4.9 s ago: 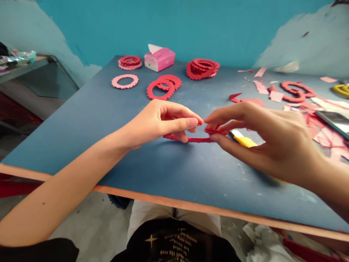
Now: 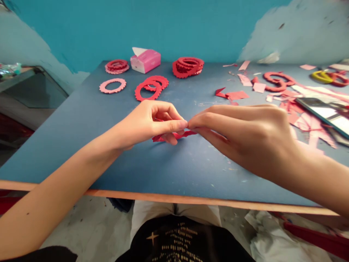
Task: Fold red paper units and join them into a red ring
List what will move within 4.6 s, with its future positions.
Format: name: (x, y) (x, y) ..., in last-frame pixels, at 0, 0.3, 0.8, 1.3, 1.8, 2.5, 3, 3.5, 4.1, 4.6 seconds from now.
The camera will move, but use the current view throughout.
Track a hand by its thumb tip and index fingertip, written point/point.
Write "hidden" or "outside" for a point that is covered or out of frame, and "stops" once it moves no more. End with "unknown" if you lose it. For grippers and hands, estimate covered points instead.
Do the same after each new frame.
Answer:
red folded-paper ring: (181, 132) (180, 132) (181, 131) (180, 133) (182, 132) (181, 143) (176, 146) (172, 141) (175, 131) (175, 138)
left hand: (196, 129)/(182, 129) (197, 131)/(182, 130) (195, 131)/(182, 130) (196, 133)/(181, 132) (190, 134)/(179, 131) (187, 153)/(182, 148) (184, 158)/(178, 156) (185, 151)/(184, 144) (180, 120)/(180, 116) (183, 122)/(179, 122)

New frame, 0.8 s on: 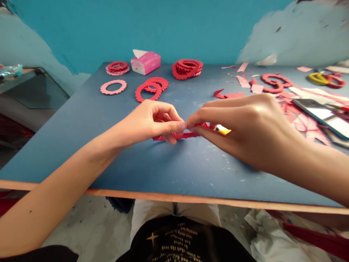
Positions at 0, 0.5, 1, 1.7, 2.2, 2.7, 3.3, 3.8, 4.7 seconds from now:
red folded-paper ring: (181, 132) (180, 133) (182, 132) (180, 143) (176, 146) (172, 141) (175, 132) (175, 139) (171, 141)
left hand: (195, 131)/(182, 131) (195, 133)/(181, 132) (189, 134)/(179, 131) (187, 152)/(182, 147) (183, 157)/(178, 156) (185, 151)/(184, 144) (180, 120)/(179, 117) (183, 123)/(178, 123) (184, 126)/(176, 128)
right hand: (198, 124)/(191, 133) (200, 128)/(190, 134) (193, 129)/(191, 135) (186, 156)/(189, 147) (182, 162)/(191, 152) (182, 151)/(190, 142) (188, 121)/(192, 123) (187, 123)/(189, 125) (183, 127)/(186, 129)

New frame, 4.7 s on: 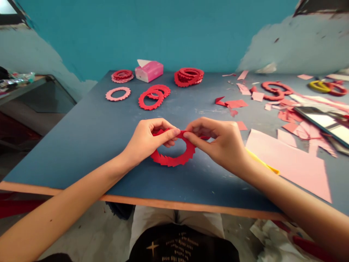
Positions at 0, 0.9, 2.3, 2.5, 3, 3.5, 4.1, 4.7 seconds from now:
red folded-paper ring: (173, 148) (174, 149) (177, 134) (178, 135) (181, 132) (183, 131) (180, 126) (181, 131)
left hand: (186, 134)/(177, 135) (185, 132)/(178, 134) (175, 142)/(173, 127) (170, 140)/(171, 138) (173, 140)/(174, 136) (175, 141)/(175, 133) (176, 136)/(170, 128) (172, 123)/(170, 126)
right hand: (185, 134)/(187, 137) (182, 137)/(185, 135) (191, 133)/(192, 126) (185, 142)/(185, 134) (186, 140)/(182, 138) (185, 140)/(183, 135) (188, 131)/(187, 129) (191, 125)/(186, 129)

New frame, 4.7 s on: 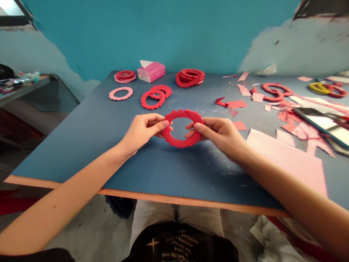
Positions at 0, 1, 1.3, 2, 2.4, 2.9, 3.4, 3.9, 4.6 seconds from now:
red folded-paper ring: (183, 129) (182, 131) (182, 132) (183, 118) (183, 118) (183, 118) (183, 122) (184, 126) (180, 109)
left hand: (174, 121)/(171, 125) (178, 122)/(182, 118) (179, 121)/(183, 118) (182, 135)/(175, 121) (179, 131)/(175, 121) (173, 121)/(171, 99) (171, 124)/(175, 102) (172, 124)/(181, 109) (177, 123)/(172, 120)
right hand: (192, 123)/(187, 127) (196, 123)/(189, 125) (195, 123)/(188, 126) (194, 120)/(193, 120) (192, 123)/(191, 120) (198, 118)/(198, 116) (199, 118)/(195, 110) (202, 121)/(195, 116) (193, 125)/(195, 113)

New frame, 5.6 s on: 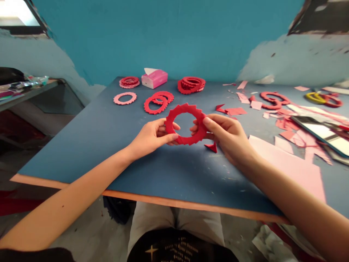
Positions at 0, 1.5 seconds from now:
red folded-paper ring: (186, 124) (191, 133)
left hand: (183, 136)/(178, 129) (185, 150)/(182, 134)

